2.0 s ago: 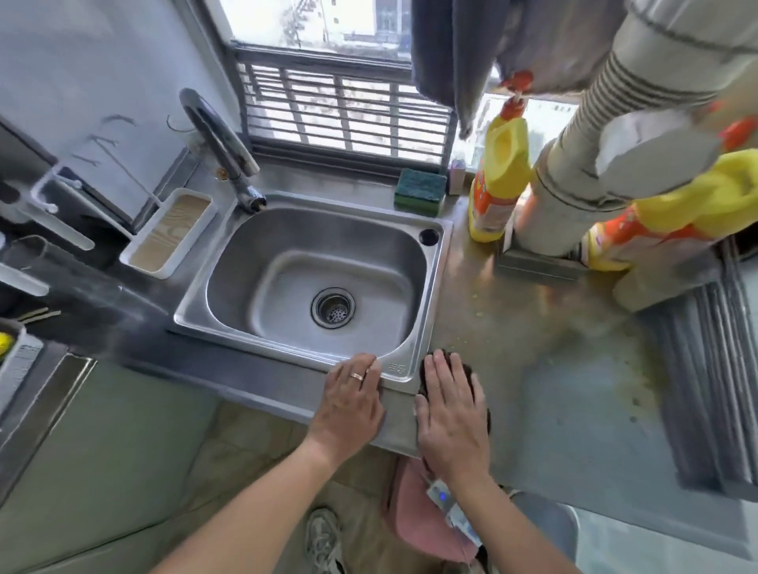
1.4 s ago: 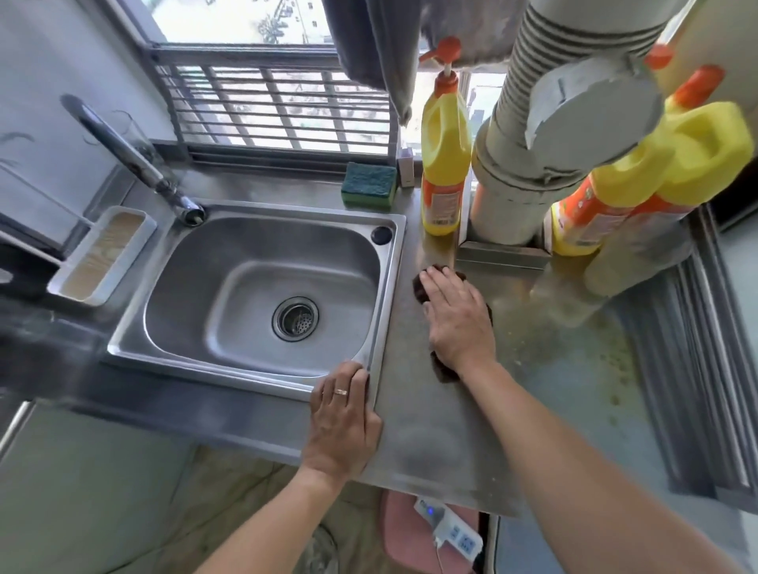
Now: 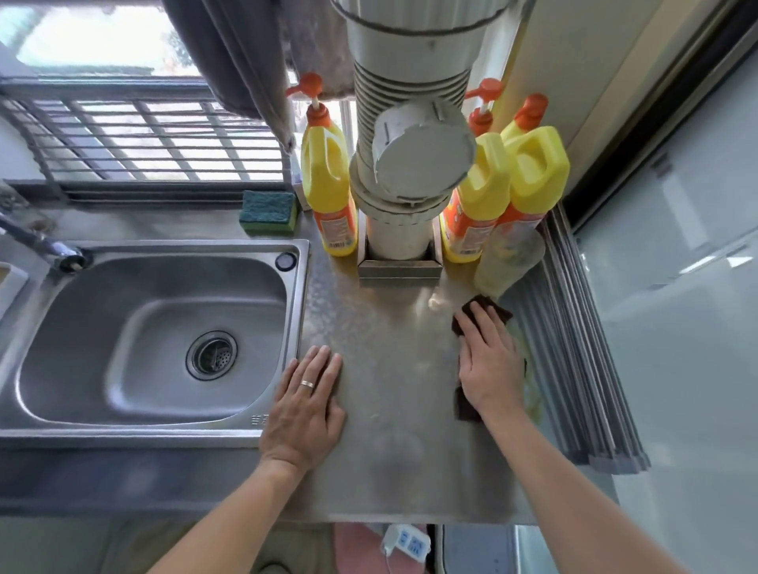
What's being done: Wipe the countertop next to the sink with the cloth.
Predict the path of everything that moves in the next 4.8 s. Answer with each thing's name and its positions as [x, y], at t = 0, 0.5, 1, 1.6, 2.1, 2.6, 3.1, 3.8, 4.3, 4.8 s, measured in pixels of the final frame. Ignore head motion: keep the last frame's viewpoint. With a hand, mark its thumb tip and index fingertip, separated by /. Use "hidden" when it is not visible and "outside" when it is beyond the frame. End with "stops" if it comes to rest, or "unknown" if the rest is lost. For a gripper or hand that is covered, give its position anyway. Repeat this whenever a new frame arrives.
dark brown cloth: [481, 353] [523, 392] [391, 411] [481, 392] [369, 397] [477, 393] [449, 333] [340, 448] [358, 315] [329, 405]
left hand: [331, 401]/[335, 358] [338, 400]/[341, 358] [333, 400]/[334, 364] [341, 414]/[337, 376] [328, 417]/[325, 386] [322, 428]/[326, 394] [326, 424]/[326, 392] [314, 463]/[320, 413] [316, 440]/[320, 406] [315, 452]/[318, 418]
right hand: [465, 340]/[461, 315] [519, 371]/[538, 348] [383, 405]/[375, 377] [474, 410]/[489, 370] [375, 417]/[362, 382] [487, 407]/[484, 376] [425, 345]/[429, 318] [347, 451]/[330, 448] [353, 345]/[355, 304] [342, 431]/[333, 413]

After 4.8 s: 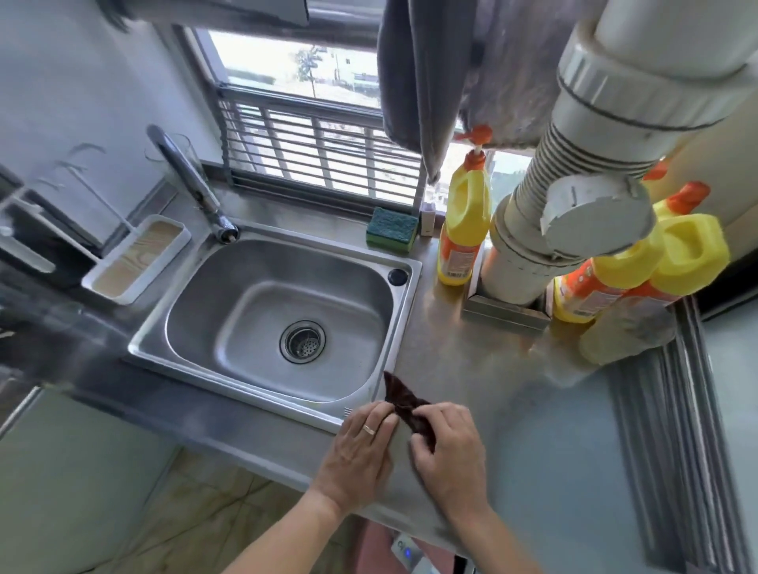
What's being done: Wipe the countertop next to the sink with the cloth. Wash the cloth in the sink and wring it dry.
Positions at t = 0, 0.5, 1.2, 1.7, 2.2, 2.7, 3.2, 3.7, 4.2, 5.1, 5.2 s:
dark brown cloth: [411, 412] [290, 316] [259, 285] [254, 284] [258, 291] [257, 286] [252, 288] [263, 299] [275, 303] [269, 298] [269, 293]
left hand: [388, 451]/[396, 421] [230, 285]/[230, 280] [232, 230]/[230, 242] [239, 235]/[260, 265] [258, 268]/[282, 282] [246, 270]/[282, 285] [247, 279]/[280, 297] [250, 276]/[275, 286] [271, 276]/[275, 288] [263, 292]/[275, 279] [260, 287]/[277, 273]
right hand: [419, 440]/[414, 420] [307, 298]/[294, 294] [269, 275]/[261, 267] [262, 263]/[254, 265] [272, 266]/[270, 262] [249, 267]/[254, 249] [244, 258]/[235, 237] [262, 287]/[264, 286] [294, 286]/[306, 292] [273, 295]/[282, 292] [270, 286]/[279, 292]

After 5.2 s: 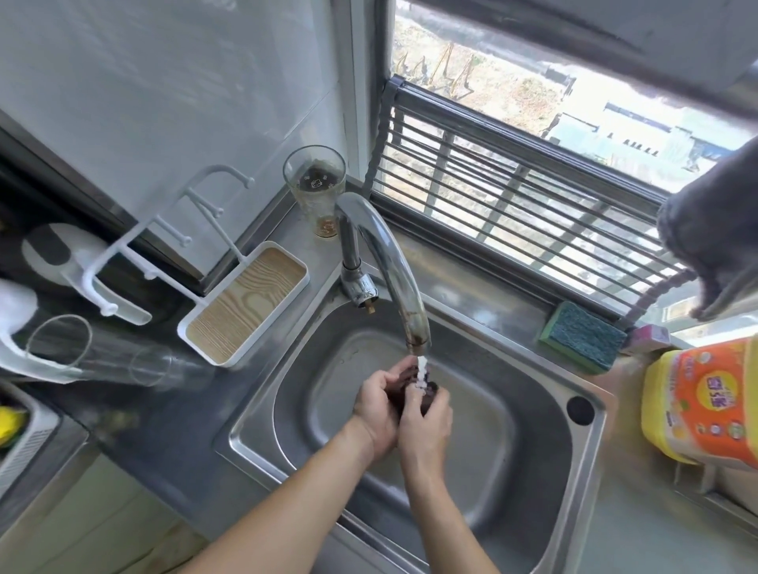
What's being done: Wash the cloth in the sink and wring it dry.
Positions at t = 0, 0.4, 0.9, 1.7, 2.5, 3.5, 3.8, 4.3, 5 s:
dark brown cloth: [409, 393] [409, 406] [410, 399] [407, 399] [406, 400] [404, 405] [399, 416] [405, 403] [397, 405]
left hand: [399, 383]/[420, 364] [416, 371]/[429, 377] [398, 359]/[415, 380] [391, 367]/[409, 387] [399, 364]/[412, 386] [399, 362]/[418, 389] [399, 374]/[415, 392] [400, 372]/[422, 393] [394, 387]/[396, 369]
right hand: [413, 388]/[418, 391] [443, 364]/[433, 378] [411, 365]/[413, 394] [420, 387]/[431, 374] [407, 374]/[419, 407] [410, 372]/[414, 404] [417, 373]/[409, 401] [399, 382]/[404, 377] [412, 371]/[424, 383]

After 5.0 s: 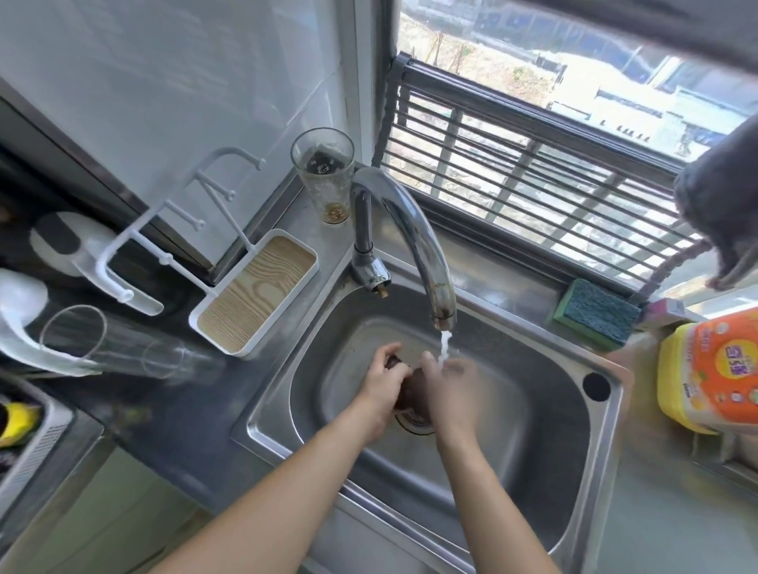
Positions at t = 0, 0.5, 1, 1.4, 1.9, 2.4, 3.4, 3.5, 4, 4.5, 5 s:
dark brown cloth: [413, 389] [417, 380] [422, 388] [423, 388] [414, 397] [435, 380] [419, 378] [420, 369] [417, 390] [413, 381] [423, 393]
left hand: [409, 371]/[411, 354] [415, 348]/[425, 360] [423, 353]/[428, 362] [413, 352]/[431, 368] [397, 348]/[433, 382] [416, 338]/[444, 374] [417, 361]/[424, 364] [417, 352]/[441, 361] [401, 356]/[416, 368] [392, 367]/[407, 361] [418, 366]/[436, 374]
right hand: [427, 354]/[440, 366] [429, 354]/[436, 349] [449, 359]/[443, 367] [433, 383]/[441, 341] [421, 354]/[431, 382] [432, 354]/[434, 373] [437, 348]/[440, 355] [426, 349]/[424, 343] [438, 363]/[430, 359] [456, 351]/[453, 358] [446, 344]/[442, 356]

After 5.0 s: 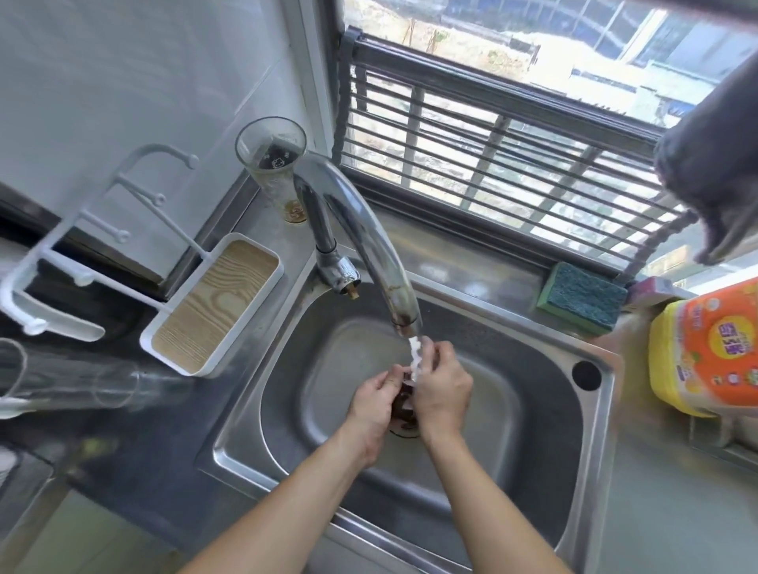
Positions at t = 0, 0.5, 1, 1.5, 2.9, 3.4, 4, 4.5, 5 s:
dark brown cloth: [404, 396] [398, 380] [405, 390] [407, 396] [404, 374] [404, 381] [401, 399] [390, 410] [400, 385]
left hand: [397, 369]/[416, 375] [377, 355]/[418, 365] [372, 382]/[385, 377] [401, 367]/[422, 382] [389, 358]/[417, 369] [370, 357]/[372, 366] [389, 362]/[392, 383] [397, 362]/[417, 382] [387, 371]/[407, 382]
right hand: [425, 342]/[421, 355] [385, 363]/[400, 355] [433, 352]/[419, 364] [424, 343]/[422, 360] [393, 356]/[404, 369] [432, 344]/[423, 351] [440, 347]/[414, 376] [406, 352]/[397, 374] [388, 367]/[385, 369]

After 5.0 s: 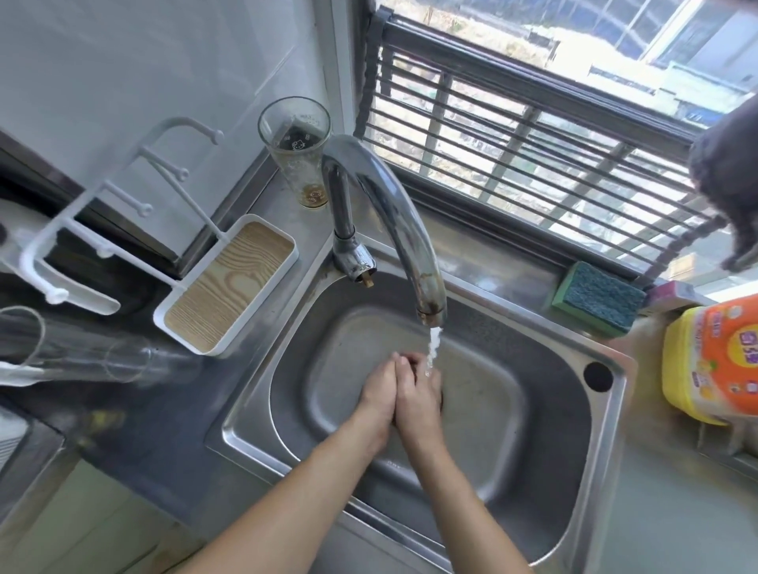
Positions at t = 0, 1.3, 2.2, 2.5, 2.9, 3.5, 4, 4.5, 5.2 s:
dark brown cloth: [410, 376] [419, 388] [398, 376] [403, 390] [401, 378] [404, 365] [411, 359] [415, 378] [398, 382]
left hand: [397, 362]/[417, 374] [398, 356]/[408, 370] [378, 346]/[409, 362] [407, 356]/[428, 370] [371, 334]/[397, 358] [391, 312]/[403, 321] [378, 312]/[421, 334] [412, 347]/[420, 353] [398, 362]/[413, 367]
right hand: [399, 358]/[395, 360] [450, 353]/[430, 357] [393, 360]/[403, 350] [418, 339]/[412, 362] [416, 352]/[403, 340] [413, 335]/[413, 365] [398, 331]/[421, 321] [430, 353]/[425, 340] [404, 358]/[411, 355]

